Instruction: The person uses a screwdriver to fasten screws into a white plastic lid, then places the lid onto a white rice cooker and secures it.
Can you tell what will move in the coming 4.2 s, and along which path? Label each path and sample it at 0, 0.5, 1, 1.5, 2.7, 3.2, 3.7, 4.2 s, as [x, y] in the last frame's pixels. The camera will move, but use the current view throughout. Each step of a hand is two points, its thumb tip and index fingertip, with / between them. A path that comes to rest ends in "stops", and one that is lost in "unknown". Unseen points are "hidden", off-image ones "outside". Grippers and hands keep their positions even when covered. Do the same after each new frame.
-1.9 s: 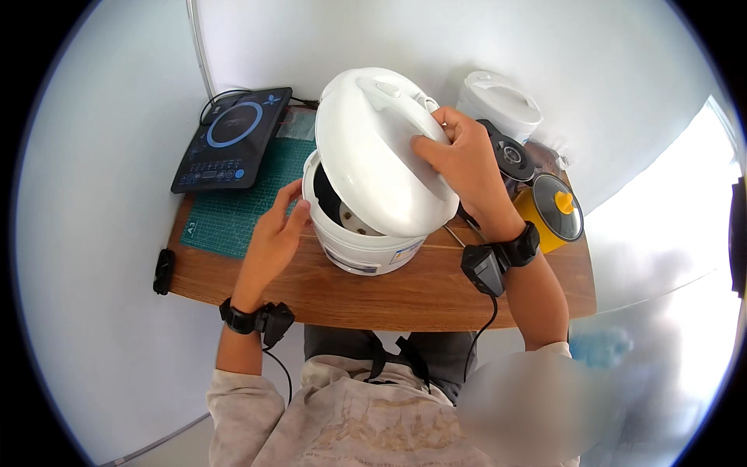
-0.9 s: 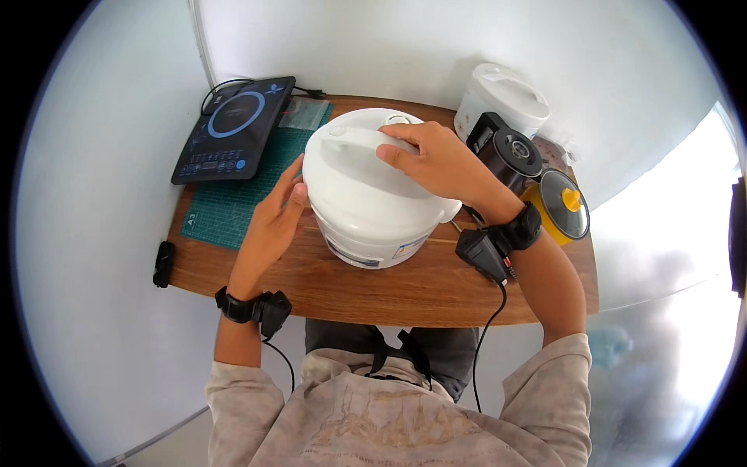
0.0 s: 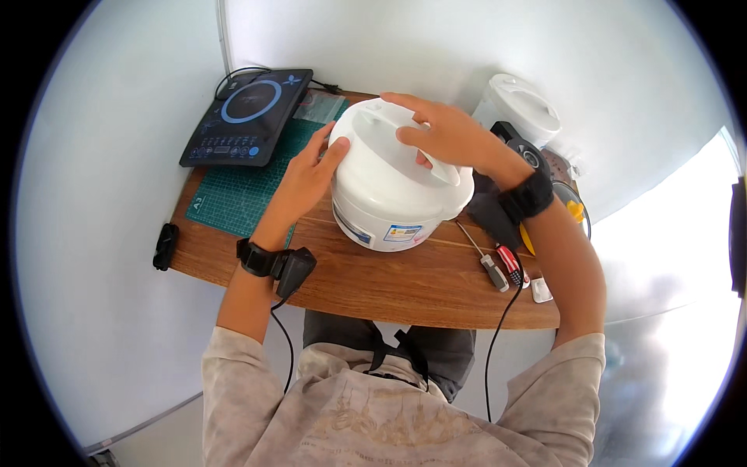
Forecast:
white rice cooker lid: [397, 156] [398, 158] [402, 153] [375, 140] [390, 140] stops
white rice cooker body: [389, 225] [387, 224] [391, 220] [390, 214] [448, 228] stops
small white plastic hinge cover: [542, 290] [542, 290] [542, 290] [542, 290] [544, 291] [438, 228] [422, 220] [421, 211]
left hand: [345, 140]/[335, 131] [345, 138]/[331, 126] [348, 132]/[352, 117] [325, 106]/[331, 102] [402, 165]/[398, 131] [398, 158]/[407, 128] [393, 157]/[407, 128] [397, 160]/[413, 131]
right hand: [402, 134]/[390, 111] [397, 134]/[379, 109] [413, 122]/[407, 93] [492, 242]/[492, 236] [536, 298]/[554, 285] [412, 247]/[452, 214] [397, 231]/[434, 204] [395, 224]/[436, 197]

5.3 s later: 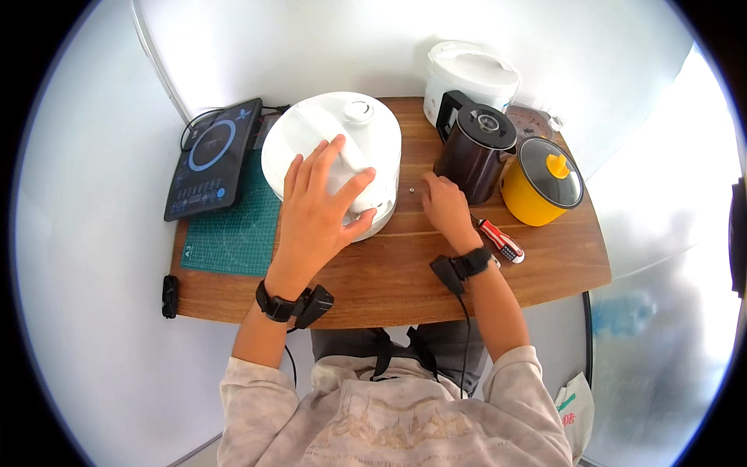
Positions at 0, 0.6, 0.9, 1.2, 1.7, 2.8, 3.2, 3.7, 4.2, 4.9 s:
small metal screw: [411, 189] [402, 202] [394, 212] [381, 211] [383, 208] [381, 208] [380, 207] [382, 205] hidden hidden
right hand: [425, 196]/[425, 181] [415, 192]/[415, 192] [391, 214]/[399, 209] [382, 216]/[393, 212] [390, 212]/[391, 206] [386, 212]/[388, 205] [385, 209]/[386, 204] [384, 203]/[392, 203] [384, 199]/[389, 206] [503, 247]/[509, 233]

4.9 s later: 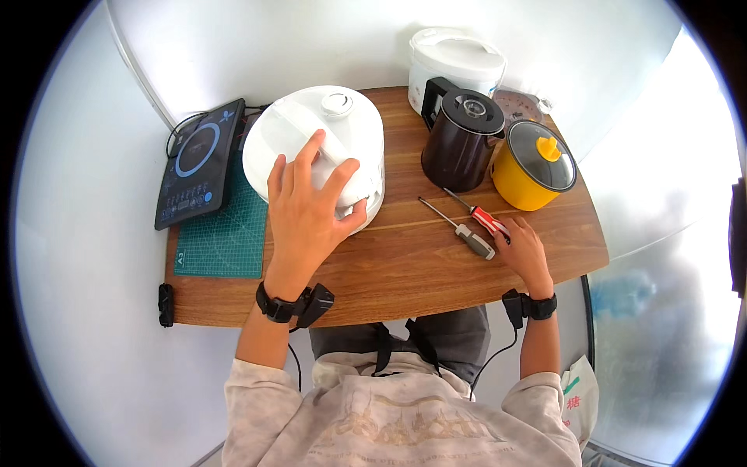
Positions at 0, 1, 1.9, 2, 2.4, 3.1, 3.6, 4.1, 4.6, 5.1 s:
red stars-and-stripes screwdriver: [486, 221] [439, 250] [434, 248] [435, 249] [433, 248] [430, 250] [430, 251] [431, 252] [433, 249] [436, 247]
right hand: [497, 234]/[502, 220] [445, 263]/[447, 242] [438, 262]/[440, 241] [439, 262]/[441, 242] [437, 261]/[441, 240] [432, 265]/[438, 243] unknown

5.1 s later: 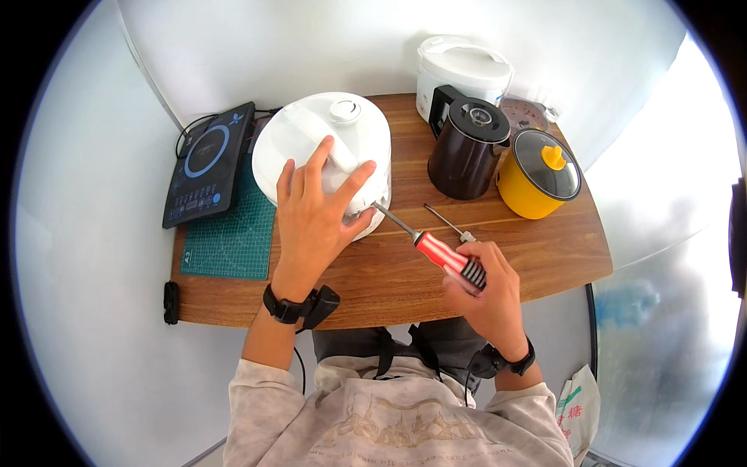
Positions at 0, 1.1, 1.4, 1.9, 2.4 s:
red stars-and-stripes screwdriver: [440, 253] [440, 254] [436, 256] [440, 250] [460, 259]
right hand: [450, 278]/[465, 253] [446, 281]/[463, 255] [437, 278]/[459, 251] [446, 268]/[457, 249] [467, 269]/[468, 270]

